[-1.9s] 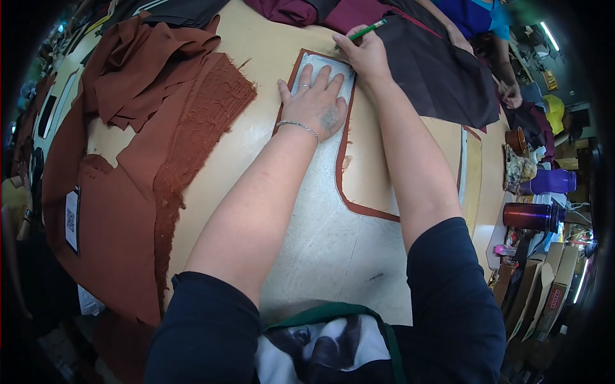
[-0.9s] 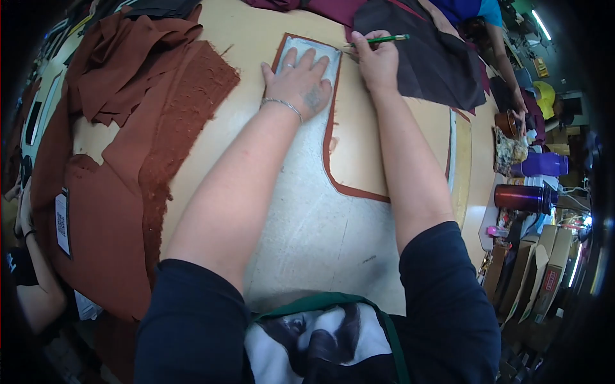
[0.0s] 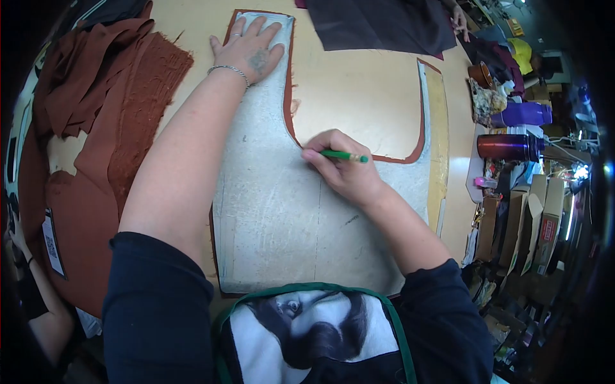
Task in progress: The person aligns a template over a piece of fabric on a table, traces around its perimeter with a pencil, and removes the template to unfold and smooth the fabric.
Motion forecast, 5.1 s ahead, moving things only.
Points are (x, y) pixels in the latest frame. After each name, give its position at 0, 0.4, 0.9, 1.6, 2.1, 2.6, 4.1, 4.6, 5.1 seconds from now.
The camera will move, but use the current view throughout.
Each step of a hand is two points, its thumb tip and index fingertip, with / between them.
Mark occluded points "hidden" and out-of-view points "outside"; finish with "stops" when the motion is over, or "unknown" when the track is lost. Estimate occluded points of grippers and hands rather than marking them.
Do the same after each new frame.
green pencil: (338, 156) (363, 66) (323, 24) (365, 153) (327, 20) (328, 26) (338, 148) (425, 159) (351, 135)
left hand: (275, 47)/(274, 24) (275, 47)/(278, 25) (273, 47)/(281, 27) (272, 47)/(279, 28) (274, 47)/(280, 28) (273, 47)/(281, 28) (337, 219)/(338, 191) (338, 220)/(347, 187) (338, 221)/(338, 188)
right hand: (307, 152)/(318, 149) (333, 57)/(339, 61) (302, 19)/(309, 23) (346, 152)/(350, 148) (309, 15)/(312, 18) (311, 19)/(316, 22) (320, 154)/(325, 149) (412, 164)/(410, 163) (332, 143)/(332, 140)

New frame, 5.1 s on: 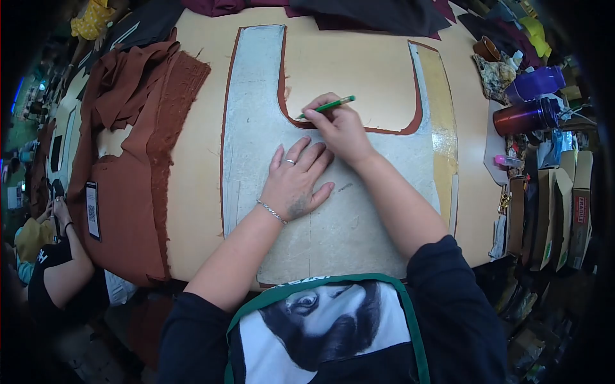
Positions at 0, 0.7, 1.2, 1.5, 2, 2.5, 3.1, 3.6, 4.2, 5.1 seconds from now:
green pencil: (329, 106) (417, 122) (317, 100) (316, 107) (427, 118) (430, 118) (421, 32) (432, 110) (439, 84) (435, 113)
left hand: (328, 185)/(326, 154) (327, 186)/(329, 153) (328, 185)/(326, 154) (328, 186)/(326, 154) (328, 186)/(329, 153) (431, 200)/(438, 171) stops
right hand: (312, 113)/(313, 112) (401, 129)/(401, 129) (298, 106)/(300, 107) (300, 115)/(304, 115) (413, 127)/(414, 127) (417, 128)/(418, 126) (414, 43)/(416, 42) (416, 118)/(417, 113) (426, 97)/(427, 94) (421, 118)/(422, 115)

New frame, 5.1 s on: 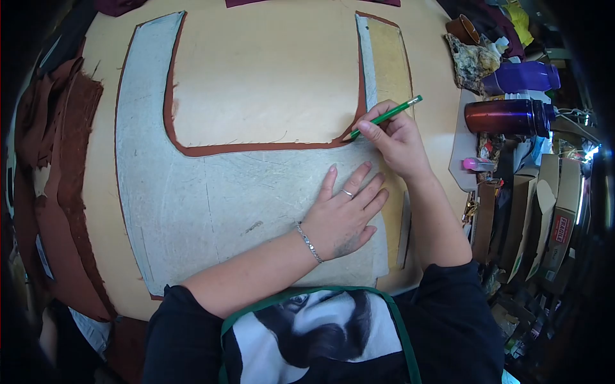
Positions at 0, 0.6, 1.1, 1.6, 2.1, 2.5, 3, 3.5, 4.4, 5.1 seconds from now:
green pencil: (384, 117) (390, 39) (404, 11) (394, 8) (411, 13) (427, 23) (422, 41) (445, 158) (427, 62) (439, 56)
left hand: (372, 227)/(384, 194) (371, 228)/(382, 194) (379, 139)/(378, 110) (382, 64)/(383, 41) (384, 67)/(384, 42) (386, 69)/(384, 42) (391, 87)/(384, 43) (397, 92)/(389, 45) (396, 95)/(387, 47) (392, 93)/(388, 44)
right hand: (363, 125)/(364, 120) (371, 51)/(374, 49) (386, 3)/(389, 7) (375, 3)/(377, 7) (391, 11)/(396, 13) (409, 18)/(412, 21) (409, 34)/(414, 38) (433, 147)/(435, 150) (417, 56)/(421, 60) (425, 47)/(427, 50)

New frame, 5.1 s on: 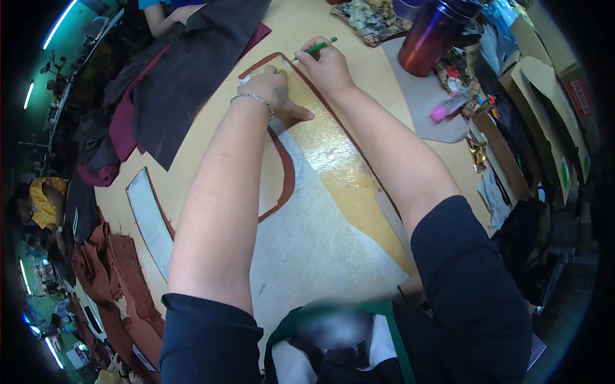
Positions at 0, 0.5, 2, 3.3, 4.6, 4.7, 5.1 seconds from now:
green pencil: (317, 48) (299, 47) (407, 196) (452, 290) (475, 276) (449, 239) (403, 210)
gray and yellow U-shaped template: (293, 245) (293, 245) (293, 245) (293, 245) (293, 245) (293, 245) (272, 270)
left hand: (306, 120)/(278, 79) (307, 121)/(277, 77) (398, 246)/(381, 203) (396, 245)/(378, 204) (349, 250)/(333, 228) (266, 278)/(246, 269) (191, 303)/(183, 308)
right hand: (297, 55)/(305, 54) (285, 53)/(294, 51) (397, 197)/(400, 193) (436, 279)/(441, 277) (459, 278)/(457, 275) (442, 252)/(438, 245) (404, 225)/(402, 218)

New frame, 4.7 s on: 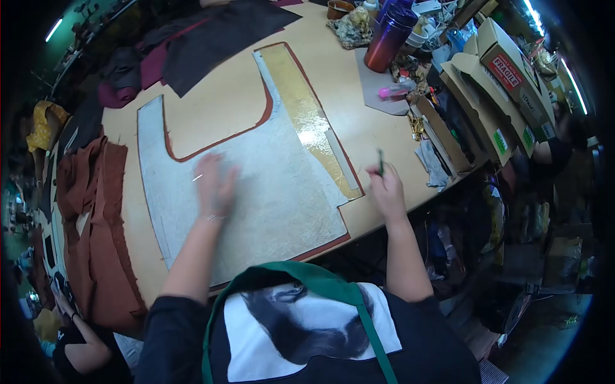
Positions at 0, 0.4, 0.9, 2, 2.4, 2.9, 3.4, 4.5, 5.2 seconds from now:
green pencil: (381, 163) (346, 147) (354, 142) (388, 133) (393, 135) (391, 134) (431, 100) hidden (374, 173)
gray and yellow U-shaped template: (248, 182) (236, 187) (234, 190) (185, 221) (182, 223) (186, 227) (186, 223) (166, 217) (166, 217)
rust-brown U-shaped fabric piece: (221, 142) (221, 142) (221, 142) (316, 172) (313, 172) (314, 171) (318, 153) (495, 111) (226, 201)
left hand: (232, 172)/(219, 159) (157, 208)/(146, 217) (151, 222)/(146, 215) (114, 251)/(106, 241) (116, 253)/(110, 248) (117, 256)/(110, 251) (118, 254)/(111, 249) (407, 244)/(428, 233) (176, 274)/(150, 252)
right hand: (375, 174)/(372, 169) (347, 158)/(346, 155) (349, 151)/(354, 149) (383, 139)/(392, 139) (385, 138)/(393, 138) (379, 141)/(391, 137) (418, 117)/(416, 100) outside (356, 187)/(365, 172)

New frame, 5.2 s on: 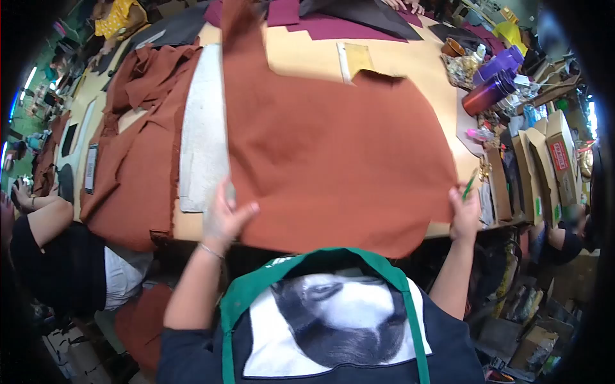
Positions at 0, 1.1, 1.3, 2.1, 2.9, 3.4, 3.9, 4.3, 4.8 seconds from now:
green pencil: (469, 185) (460, 183) (449, 176) (450, 178) (449, 177) (460, 164) (452, 166) stops
rust-brown U-shaped fabric piece: (332, 158) (371, 195) (369, 195) (378, 195) (375, 191) (344, 154) (339, 138) (340, 141) (337, 158)
left hand: (253, 207)/(230, 173) (322, 187)/(326, 168) (324, 190)/(325, 159) (327, 198)/(327, 168) (325, 196)/(325, 172) (282, 100)/(280, 86) (295, 191)/(278, 157) (305, 209)/(288, 175) (264, 198)/(240, 182)
right hand: (454, 191)/(461, 182) (456, 190)/(461, 189) (449, 181)/(452, 175) (449, 182)/(451, 177) (448, 183)/(451, 176) (456, 170)/(458, 168) (454, 175)/(456, 173) stops

